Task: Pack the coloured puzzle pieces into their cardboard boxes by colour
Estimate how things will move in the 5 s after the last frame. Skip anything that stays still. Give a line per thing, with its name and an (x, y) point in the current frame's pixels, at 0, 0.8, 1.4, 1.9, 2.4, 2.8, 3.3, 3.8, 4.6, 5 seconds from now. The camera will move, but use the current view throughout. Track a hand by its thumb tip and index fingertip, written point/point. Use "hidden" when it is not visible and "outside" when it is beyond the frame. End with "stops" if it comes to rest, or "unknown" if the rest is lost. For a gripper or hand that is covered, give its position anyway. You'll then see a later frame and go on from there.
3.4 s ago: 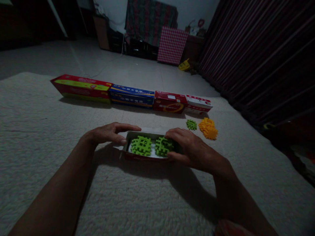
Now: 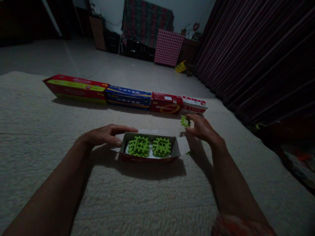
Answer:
green puzzle piece: (186, 121) (162, 145) (162, 145) (162, 145) (162, 145) (162, 145) (162, 145) (162, 145) (162, 145) hidden
green puzzle piece: hidden hidden (189, 150) (197, 141) (140, 142) (139, 143) (140, 144) (140, 144) (140, 144) hidden
left hand: (122, 146)/(137, 132) (122, 145)/(137, 132) (123, 145)/(137, 131) (122, 146)/(136, 132) (121, 146)/(136, 132) (121, 146)/(136, 132) (123, 135)/(133, 122) (121, 130)/(123, 122) (128, 142)/(130, 124) (128, 141)/(129, 134)
right hand: (188, 127)/(183, 118) (171, 151)/(165, 137) (190, 152)/(186, 145) (197, 145)/(195, 139) (144, 145)/(138, 138) (141, 146)/(136, 137) (194, 132)/(190, 132) (181, 133)/(178, 131) (169, 144)/(170, 132) (178, 146)/(173, 138)

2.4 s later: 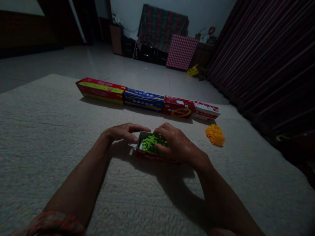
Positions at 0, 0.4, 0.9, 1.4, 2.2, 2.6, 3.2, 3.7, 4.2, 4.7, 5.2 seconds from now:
red cardboard box: (152, 148) (152, 148) (163, 150) (163, 149) (163, 151) (164, 155) (161, 153) (161, 152) (161, 152) (161, 153) (158, 152)
left hand: (137, 143)/(149, 131) (137, 143)/(149, 132) (140, 132)/(148, 122) (137, 129)/(138, 122) (144, 139)/(146, 124) (143, 139)/(144, 133) (143, 141)/(146, 136) (146, 138)/(147, 130) (145, 146)/(147, 137) (145, 144)/(146, 141) (146, 146)/(148, 142)
right hand: (158, 144)/(153, 136) (155, 144)/(151, 135) (206, 136)/(201, 136) (192, 136)/(189, 134) (180, 145)/(182, 134) (190, 147)/(185, 140) (179, 150)/(180, 146) (179, 148)/(180, 144) (179, 150)/(180, 147) (180, 149)/(179, 146) (175, 149)/(170, 146)

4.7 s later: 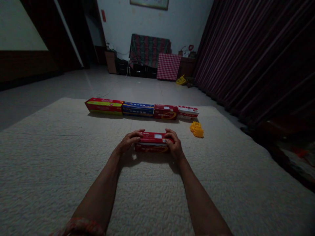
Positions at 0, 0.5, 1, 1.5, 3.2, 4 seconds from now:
red cardboard box: (152, 142) (150, 142) (150, 142) (152, 140) (161, 128) (160, 127)
left hand: (141, 139)/(141, 138) (141, 140)/(143, 138) (141, 140)/(143, 138) (144, 138)/(145, 137) (153, 122)/(151, 117) (154, 130)/(149, 117)
right hand: (166, 140)/(165, 138) (162, 140)/(159, 139) (158, 150)/(156, 140) (165, 146)/(159, 138) (174, 132)/(168, 122) (175, 132)/(168, 122)

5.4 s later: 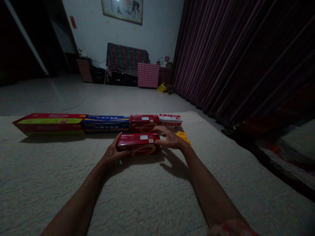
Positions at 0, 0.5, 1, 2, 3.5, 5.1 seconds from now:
red cardboard box: (139, 144) (139, 143) (139, 143) hidden (170, 113) (173, 128)
white and red cardboard box: (170, 121) (169, 121) (170, 121) (142, 160) (145, 163) (139, 168)
right hand: (156, 141)/(151, 132) (163, 128)/(163, 116) (167, 126)/(165, 117) (145, 171)/(134, 148) (173, 116)/(171, 107) (147, 161)/(146, 147)

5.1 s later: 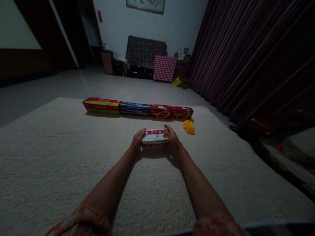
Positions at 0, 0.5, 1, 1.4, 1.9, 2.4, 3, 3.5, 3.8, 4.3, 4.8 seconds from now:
white and red cardboard box: (156, 138) (151, 144) (151, 145) (151, 144) (152, 144) (154, 143) (153, 142) (154, 142) (153, 144) stops
left hand: (146, 130)/(147, 129) (139, 136)/(141, 134) (145, 150)/(144, 133) (145, 149)/(144, 131) (145, 150)/(146, 135) (147, 148)/(149, 134) (147, 145)/(150, 136) (148, 146)/(151, 136) (149, 143)/(151, 136) (151, 145)/(152, 136) (155, 146)/(154, 141)
right hand: (163, 130)/(162, 125) (161, 149)/(160, 135) (162, 149)/(161, 134) (163, 148)/(161, 134) (163, 150)/(161, 133) (164, 147)/(162, 133) (164, 146)/(162, 134) (163, 147)/(161, 136) (163, 144)/(162, 135) (164, 145)/(164, 134) (160, 151)/(163, 133)

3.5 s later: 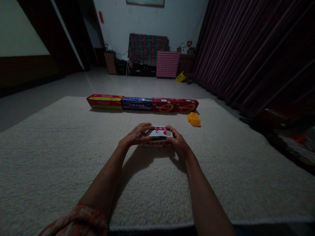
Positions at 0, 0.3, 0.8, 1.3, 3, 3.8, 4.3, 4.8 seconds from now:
left hand: (151, 138)/(154, 128) (152, 135)/(154, 128) (154, 137)/(155, 128) (158, 138)/(158, 133) (147, 121)/(146, 115) (144, 123)/(146, 123) (152, 131)/(148, 131) (149, 132)/(153, 123)
right hand: (167, 138)/(165, 128) (166, 136)/(165, 127) (167, 136)/(167, 126) (164, 143)/(167, 125) (173, 126)/(170, 127) (162, 138)/(166, 130) (177, 129)/(174, 128) (180, 130)/(179, 129)

